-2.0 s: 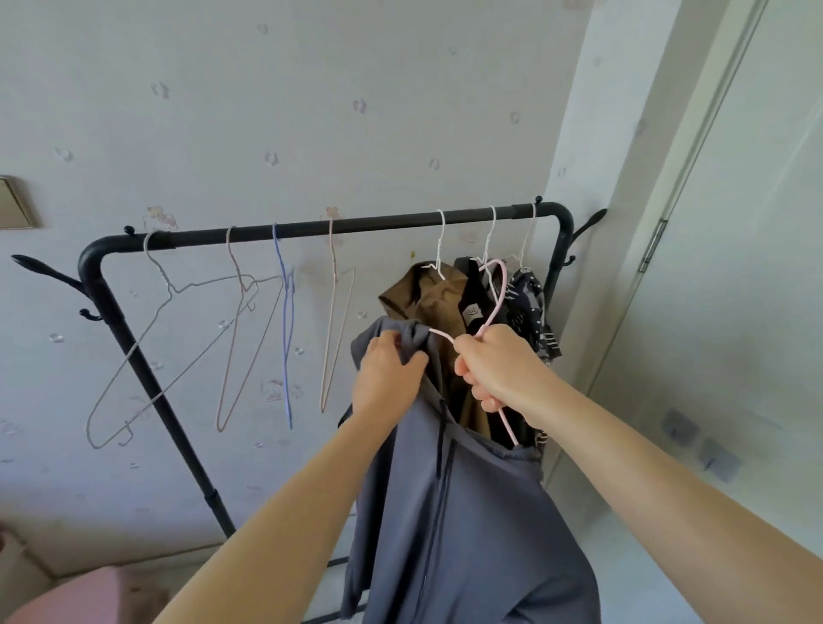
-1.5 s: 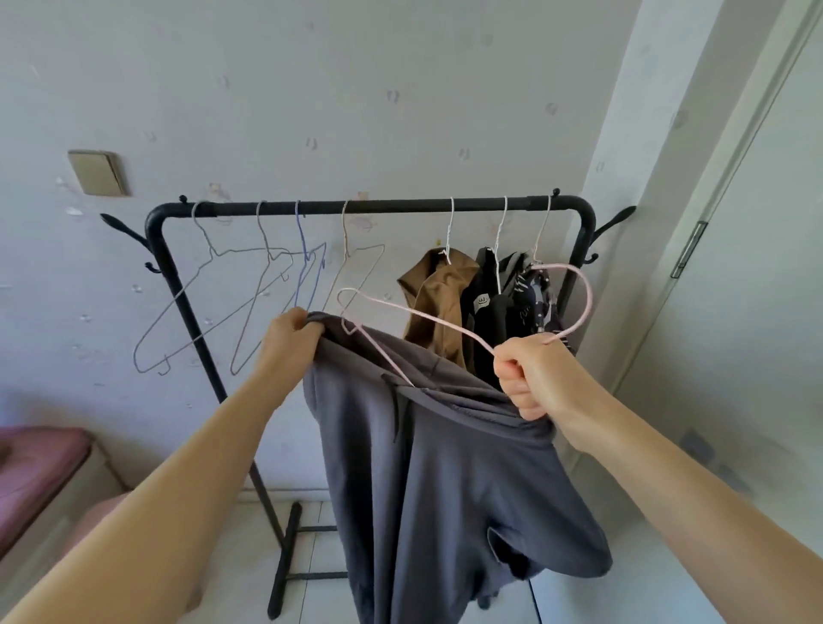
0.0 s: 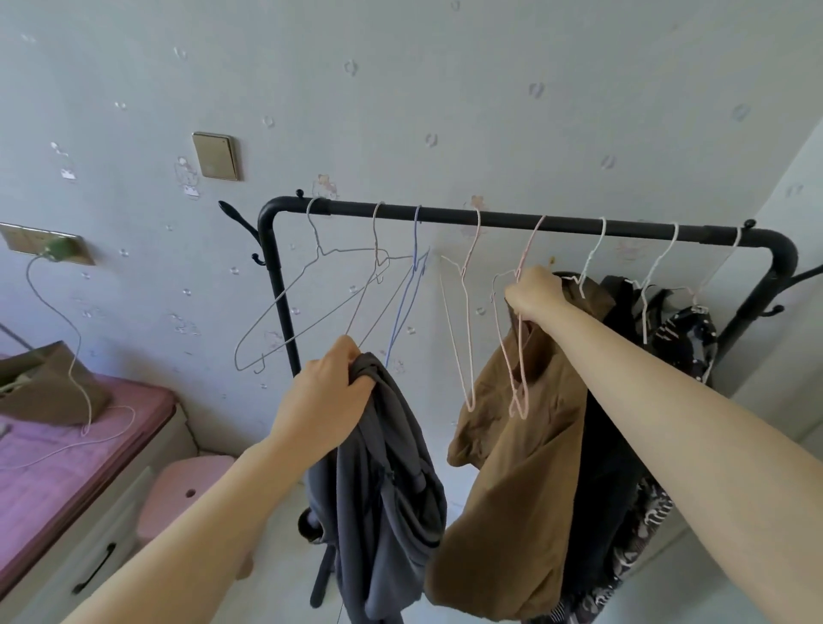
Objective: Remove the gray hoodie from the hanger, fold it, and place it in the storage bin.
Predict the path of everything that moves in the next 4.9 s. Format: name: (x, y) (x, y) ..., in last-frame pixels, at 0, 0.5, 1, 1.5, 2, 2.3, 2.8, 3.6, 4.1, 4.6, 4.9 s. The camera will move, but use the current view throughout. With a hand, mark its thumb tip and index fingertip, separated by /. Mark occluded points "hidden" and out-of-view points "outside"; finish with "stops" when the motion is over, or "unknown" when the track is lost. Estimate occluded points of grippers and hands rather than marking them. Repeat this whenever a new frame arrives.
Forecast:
gray sleeveless hoodie: (375, 495) (360, 517) outside hidden hidden hidden hidden hidden hidden hidden hidden
pink hanger: (514, 328) (536, 339) (536, 339) hidden hidden hidden hidden hidden hidden hidden hidden
left hand: (362, 368)/(362, 368) (320, 346)/(334, 350) outside unknown
right hand: (513, 288)/(518, 291) (458, 417)/(472, 435) outside unknown

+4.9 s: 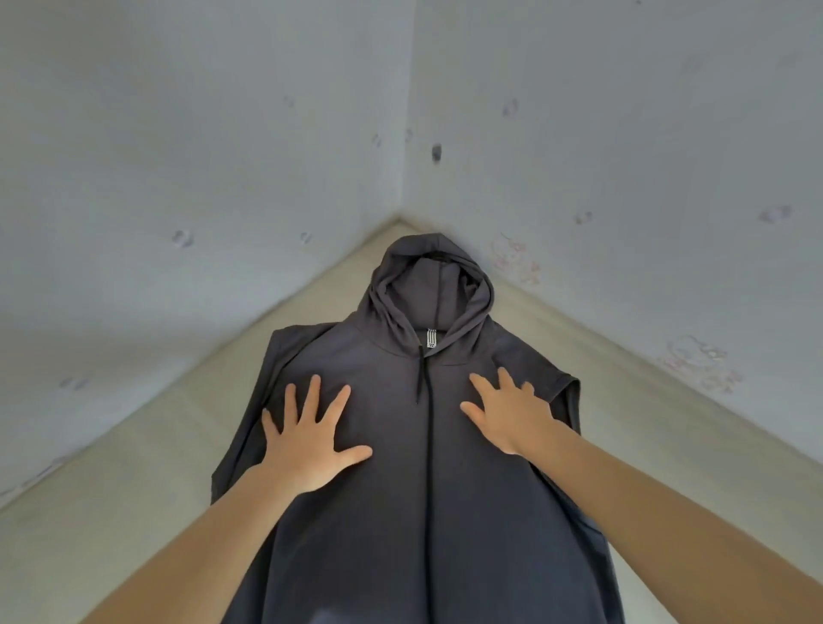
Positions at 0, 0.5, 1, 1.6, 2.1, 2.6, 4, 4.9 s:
gray sleeveless hoodie: (418, 515) (418, 492) (434, 419) (426, 411) (426, 456) (427, 502) (394, 578) (336, 538)
left hand: (371, 444)/(345, 382) (376, 404)/(354, 339) (382, 269)/(382, 271) (398, 238)/(397, 238) (346, 352)/(374, 358) (402, 442)/(418, 406) (578, 496)/(575, 502) (247, 490)/(266, 459)
right hand: (465, 401)/(474, 373) (490, 387)/(491, 354) (522, 281)/(513, 282) (479, 292)/(453, 270) (505, 372)/(492, 375) (509, 380)/(479, 370) (564, 328)/(563, 327) (320, 301)/(314, 303)

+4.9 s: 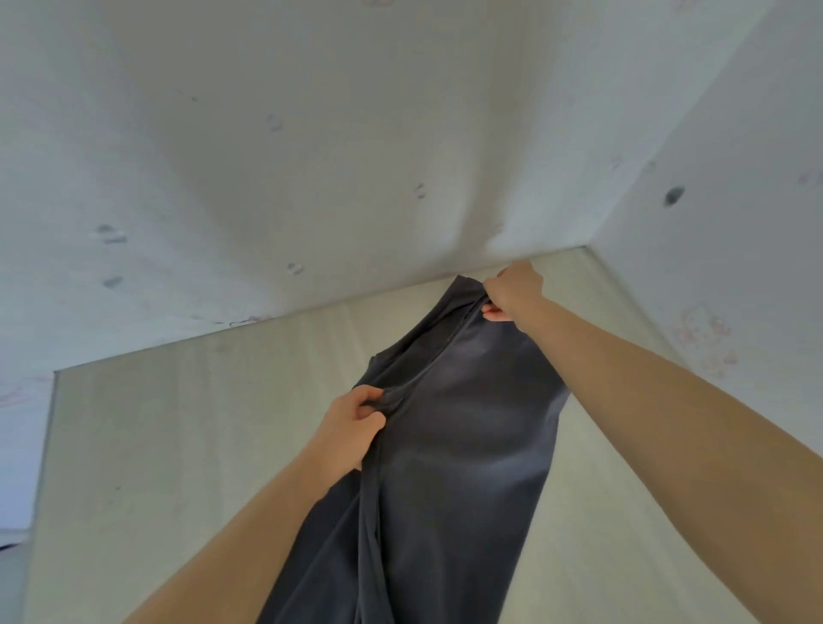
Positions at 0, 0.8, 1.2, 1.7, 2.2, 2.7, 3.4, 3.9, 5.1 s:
gray sleeveless hoodie: (424, 502) (385, 486) (373, 549) (358, 552) (349, 562) (325, 512) (295, 550) outside (396, 524)
left hand: (377, 418)/(400, 403) (352, 427)/(328, 397) (341, 574)/(305, 525) outside outside outside outside outside (319, 456)/(320, 457)
right hand: (493, 291)/(489, 290) (404, 326)/(390, 323) (359, 492)/(306, 472) (355, 491)/(324, 473) (295, 454)/(300, 447) (271, 442)/(257, 423) outside/(380, 614) outside (526, 562)/(504, 548)

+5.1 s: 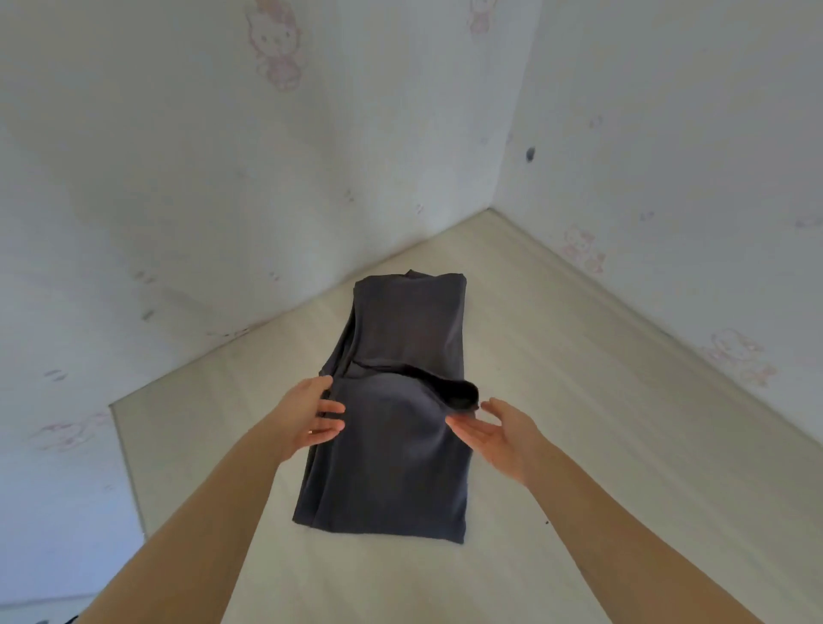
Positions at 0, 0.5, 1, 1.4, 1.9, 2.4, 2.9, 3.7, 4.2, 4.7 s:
gray sleeveless hoodie: (396, 412) (398, 411) (391, 418) (383, 445) (378, 444) (403, 370) (409, 363) (407, 350) (417, 413) outside
left hand: (333, 383)/(334, 388) (328, 461)/(322, 466) (314, 497)/(296, 473) (318, 502)/(325, 450) (311, 414)/(306, 420) (346, 319)/(331, 316) (361, 339)/(356, 339) (365, 330)/(360, 344) (363, 366)/(374, 376) (480, 509)/(501, 527)
right hand: (483, 406)/(470, 407) (457, 422)/(460, 423) (438, 475)/(458, 456) (456, 492)/(462, 464) (475, 462)/(468, 461) (488, 349)/(484, 347) (455, 319)/(462, 322) (449, 314)/(464, 329) (477, 374)/(470, 395) outside

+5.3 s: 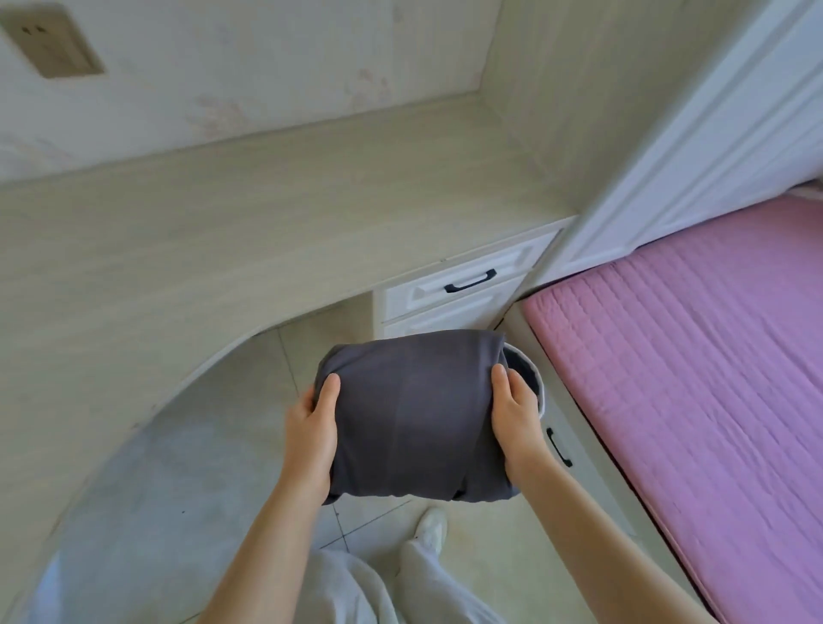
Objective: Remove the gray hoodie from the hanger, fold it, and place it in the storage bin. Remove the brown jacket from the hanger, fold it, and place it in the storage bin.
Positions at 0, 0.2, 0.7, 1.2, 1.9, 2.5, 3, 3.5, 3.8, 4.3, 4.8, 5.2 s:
gray sleeveless hoodie: (414, 416) (499, 430) (527, 390) (500, 383) (485, 391) (485, 391) (485, 391) hidden hidden hidden hidden hidden
left hand: (336, 373)/(351, 382) (439, 383)/(447, 394) (494, 362)/(491, 366) (474, 365)/(474, 370) (476, 380)/(477, 375) (554, 398)/(564, 402) outside outside unknown
right hand: (498, 365)/(481, 389) (580, 397)/(559, 418) (568, 380)/(572, 387) (527, 383)/(530, 384) (523, 400)/(523, 397) (620, 442)/(614, 434) outside outside unknown

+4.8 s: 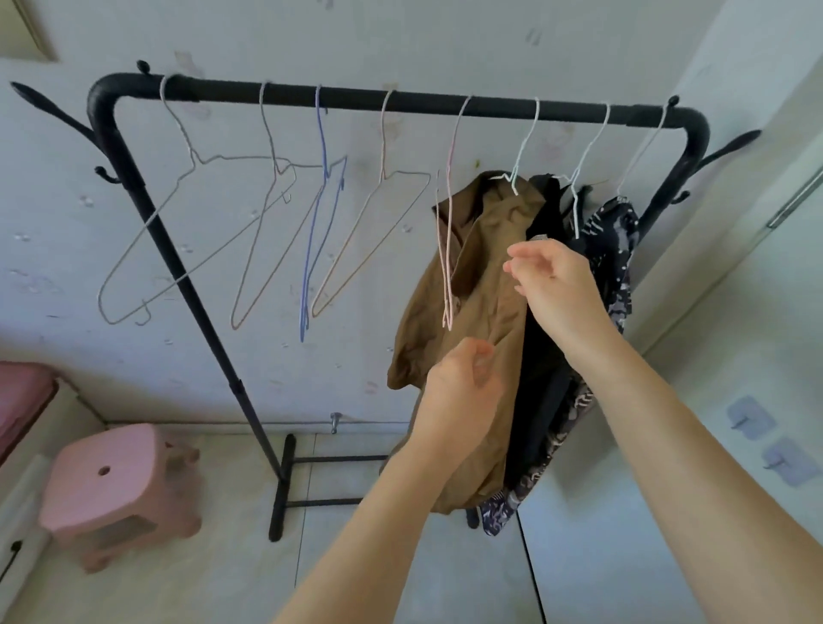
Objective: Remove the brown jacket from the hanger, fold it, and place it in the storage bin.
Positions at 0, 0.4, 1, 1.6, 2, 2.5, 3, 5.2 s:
brown jacket: (463, 315) (465, 318) (471, 336) (486, 335) (541, 407) (566, 494) (499, 499) (360, 446)
white hanger: (513, 184) (518, 173) (524, 164) (581, 165) (654, 271) (746, 396) (738, 426) (544, 234)
left hand: (489, 370)/(492, 346) (537, 291)/(510, 271) (543, 286)/(525, 233) (608, 325)/(583, 259) (585, 351)/(596, 348) (544, 373)/(530, 333) (436, 363)/(459, 373) (390, 292)/(412, 288)
right hand: (515, 258)/(505, 246) (517, 174)/(514, 171) (519, 154)/(521, 158) (571, 147)/(567, 151) (647, 244)/(636, 246) (738, 332)/(707, 345) (776, 379)/(784, 416) (531, 173)/(539, 189)

